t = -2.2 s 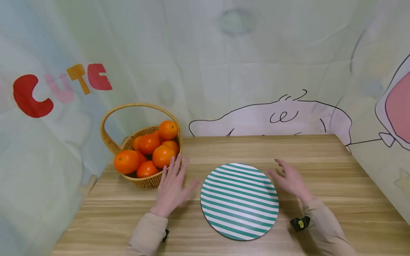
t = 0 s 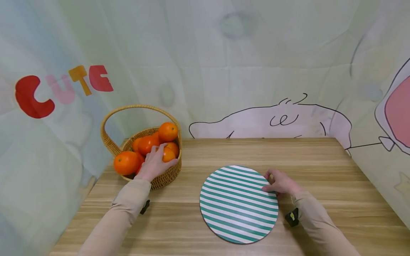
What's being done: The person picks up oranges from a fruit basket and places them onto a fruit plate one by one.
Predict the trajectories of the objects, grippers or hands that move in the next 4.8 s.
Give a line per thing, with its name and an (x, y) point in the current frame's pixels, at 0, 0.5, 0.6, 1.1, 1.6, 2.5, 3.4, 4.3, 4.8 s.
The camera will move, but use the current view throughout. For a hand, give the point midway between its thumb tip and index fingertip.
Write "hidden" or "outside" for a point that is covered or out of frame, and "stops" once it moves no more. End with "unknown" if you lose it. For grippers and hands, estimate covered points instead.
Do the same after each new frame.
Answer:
small light orange: (165, 156) (167, 153) (168, 152) (179, 156) (195, 162) (211, 174) (219, 174) stops
left hand: (166, 150) (164, 148) (165, 148) (176, 152) (192, 159) (208, 171) (216, 172) (220, 171) (215, 165)

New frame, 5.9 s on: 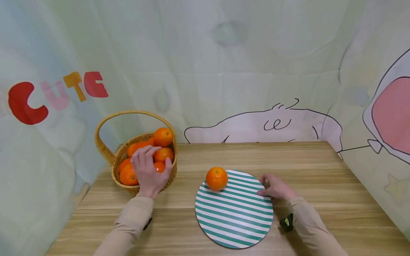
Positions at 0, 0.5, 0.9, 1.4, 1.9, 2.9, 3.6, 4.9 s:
large orange: (131, 175) (131, 175) (131, 175) (131, 175) (133, 172) (135, 172) (140, 167) (183, 180)
left hand: (155, 151) (131, 146) (127, 148) (131, 149) (131, 153) (133, 158) (140, 156) (179, 166)

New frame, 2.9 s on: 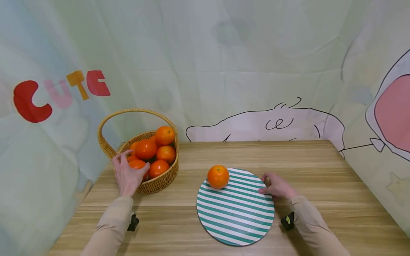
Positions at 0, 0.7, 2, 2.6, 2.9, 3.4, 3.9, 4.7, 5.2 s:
large orange: (137, 170) (142, 165) (185, 178) (198, 194) (204, 201) (206, 199) (205, 198) stops
left hand: (135, 157) (142, 155) (181, 164) (199, 183) (206, 193) (203, 191) (206, 192) (202, 195) (200, 193)

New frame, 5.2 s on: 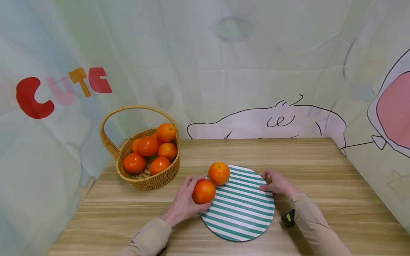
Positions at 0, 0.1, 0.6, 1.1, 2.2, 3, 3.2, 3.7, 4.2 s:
left hand: (201, 189) (201, 190) (203, 190) (204, 187) (197, 176) (150, 151) stops

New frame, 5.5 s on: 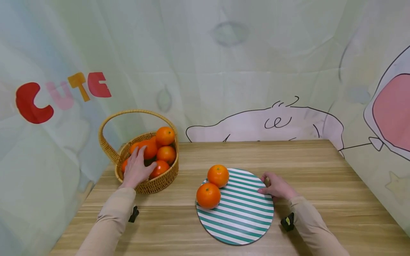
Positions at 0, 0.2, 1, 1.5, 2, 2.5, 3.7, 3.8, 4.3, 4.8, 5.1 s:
large orange: (147, 149) (147, 149) (147, 149) (148, 149) (149, 148) (147, 149) (146, 153) (148, 153) (163, 156) (176, 159) (182, 161)
left hand: (145, 153) (145, 153) (145, 151) (145, 148) (145, 147) (144, 147) (142, 150) (144, 151) (159, 153) (172, 155) (179, 158)

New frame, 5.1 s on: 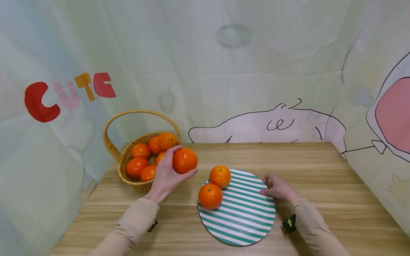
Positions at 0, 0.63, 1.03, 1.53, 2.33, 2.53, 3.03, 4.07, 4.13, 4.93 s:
large orange: (184, 161) (198, 167) (207, 175) (222, 182) (234, 191) (235, 193) stops
left hand: (182, 158) (197, 165) (205, 173) (221, 181) (231, 189) (232, 191) (232, 195) (229, 196) stops

